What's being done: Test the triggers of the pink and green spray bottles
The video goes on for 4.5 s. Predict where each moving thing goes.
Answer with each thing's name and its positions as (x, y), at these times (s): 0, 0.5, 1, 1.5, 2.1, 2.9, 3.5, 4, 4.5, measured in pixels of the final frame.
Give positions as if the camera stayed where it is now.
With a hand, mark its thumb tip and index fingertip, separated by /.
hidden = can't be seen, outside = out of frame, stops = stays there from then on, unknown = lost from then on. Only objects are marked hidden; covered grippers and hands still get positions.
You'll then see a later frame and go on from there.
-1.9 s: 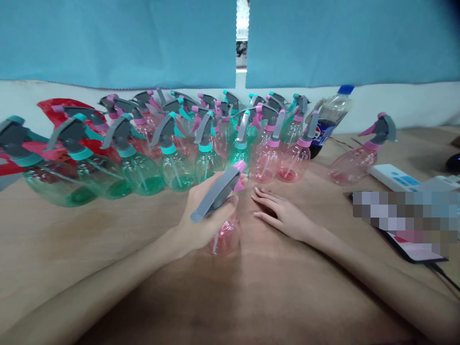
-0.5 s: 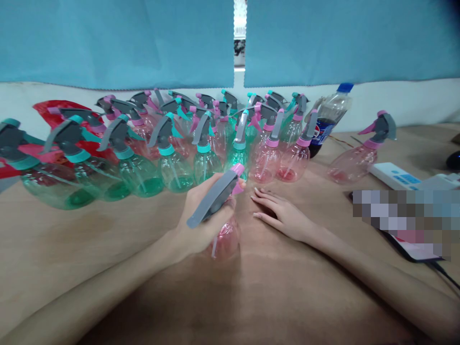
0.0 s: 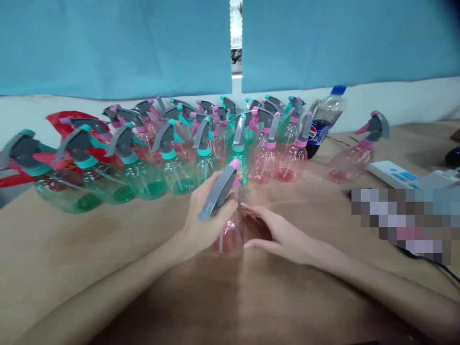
pink spray bottle: (229, 216) (255, 213) (314, 193) (335, 166) (332, 155) (323, 148) stops
pink spray bottle: (358, 154) (358, 154) (358, 154) (358, 154) (358, 154) (358, 154) (358, 154) (351, 149) (384, 151)
left hand: (233, 196)/(239, 186) (273, 197)/(263, 169) (316, 203)/(310, 186) (326, 182)/(311, 166) (298, 194)/(297, 196) (306, 194)/(306, 192) (313, 191)/(310, 189) (312, 193)/(308, 190) (326, 187)/(317, 181)
right hand: (248, 247)/(243, 206) (233, 250)/(238, 207) (302, 221)/(302, 188) (325, 186)/(334, 161) (318, 168)/(334, 154) (315, 161)/(331, 143) (362, 156)/(375, 150) (339, 156)/(355, 143) (367, 160)/(384, 142)

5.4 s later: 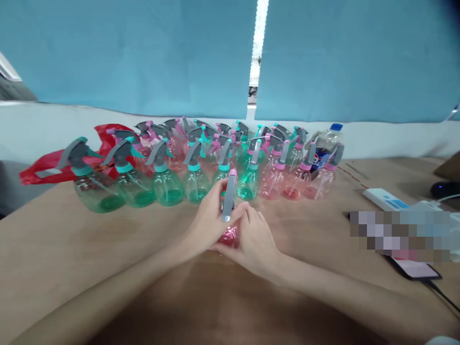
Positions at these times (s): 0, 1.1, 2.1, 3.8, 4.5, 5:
left hand: (244, 205)/(237, 183) (235, 210)/(246, 199) (237, 213)/(246, 200) (239, 210)/(246, 200) (236, 213)/(245, 194) (232, 210)/(232, 205)
right hand: (208, 249)/(227, 213) (253, 239)/(249, 218) (254, 237)/(248, 219) stops

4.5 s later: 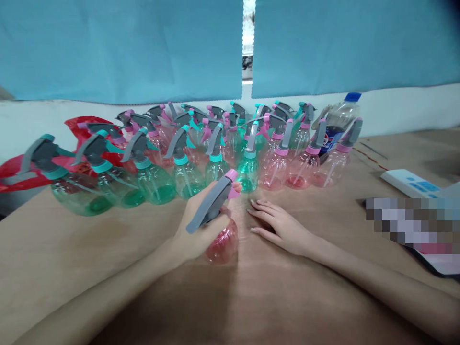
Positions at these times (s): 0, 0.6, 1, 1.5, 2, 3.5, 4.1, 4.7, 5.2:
left hand: (227, 214)/(237, 191) (222, 211)/(222, 205) (222, 213)/(219, 210) (223, 212)/(229, 195) (224, 213)/(234, 186) (227, 214)/(237, 183) (224, 213)/(234, 190) (218, 214)/(227, 206) (220, 213)/(232, 200)

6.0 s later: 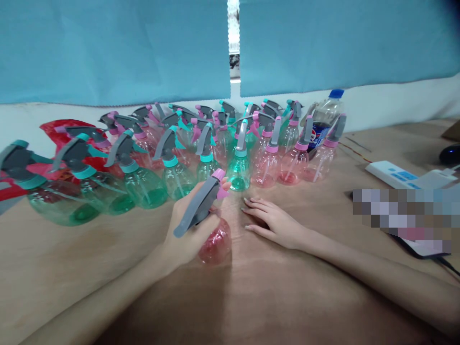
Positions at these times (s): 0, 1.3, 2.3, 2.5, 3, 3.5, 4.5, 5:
left hand: (214, 214)/(222, 198) (217, 211)/(224, 194) (217, 211)/(225, 196) (219, 210)/(226, 190) (221, 213)/(227, 174) unknown

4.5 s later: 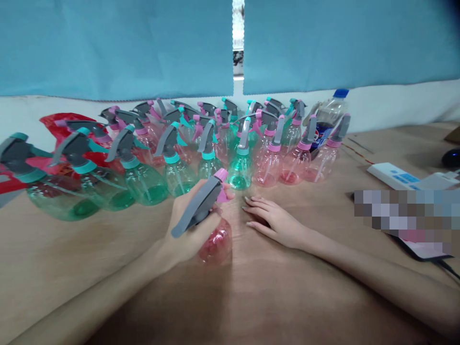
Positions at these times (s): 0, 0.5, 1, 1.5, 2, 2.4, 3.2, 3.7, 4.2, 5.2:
pink spray bottle: (211, 223) (211, 225) (213, 222) (213, 221) (216, 225) (261, 229) (386, 156) (351, 147) (353, 156) (353, 156)
left hand: (216, 212)/(226, 199) (215, 213)/(223, 205) (221, 210)/(230, 190) (224, 208)/(232, 183) (231, 209)/(232, 185) (276, 215)/(264, 182) (340, 207)/(330, 179) (328, 190)/(323, 173) (328, 193)/(325, 180) (153, 236)/(154, 225)
right hand: (250, 226)/(242, 211) (249, 226)/(241, 212) (250, 226)/(243, 212) (252, 226)/(244, 211) (244, 253)/(236, 209) (255, 278)/(248, 222) (368, 177)/(376, 151) (336, 162)/(348, 141) (342, 169)/(361, 141) (160, 238)/(154, 222)

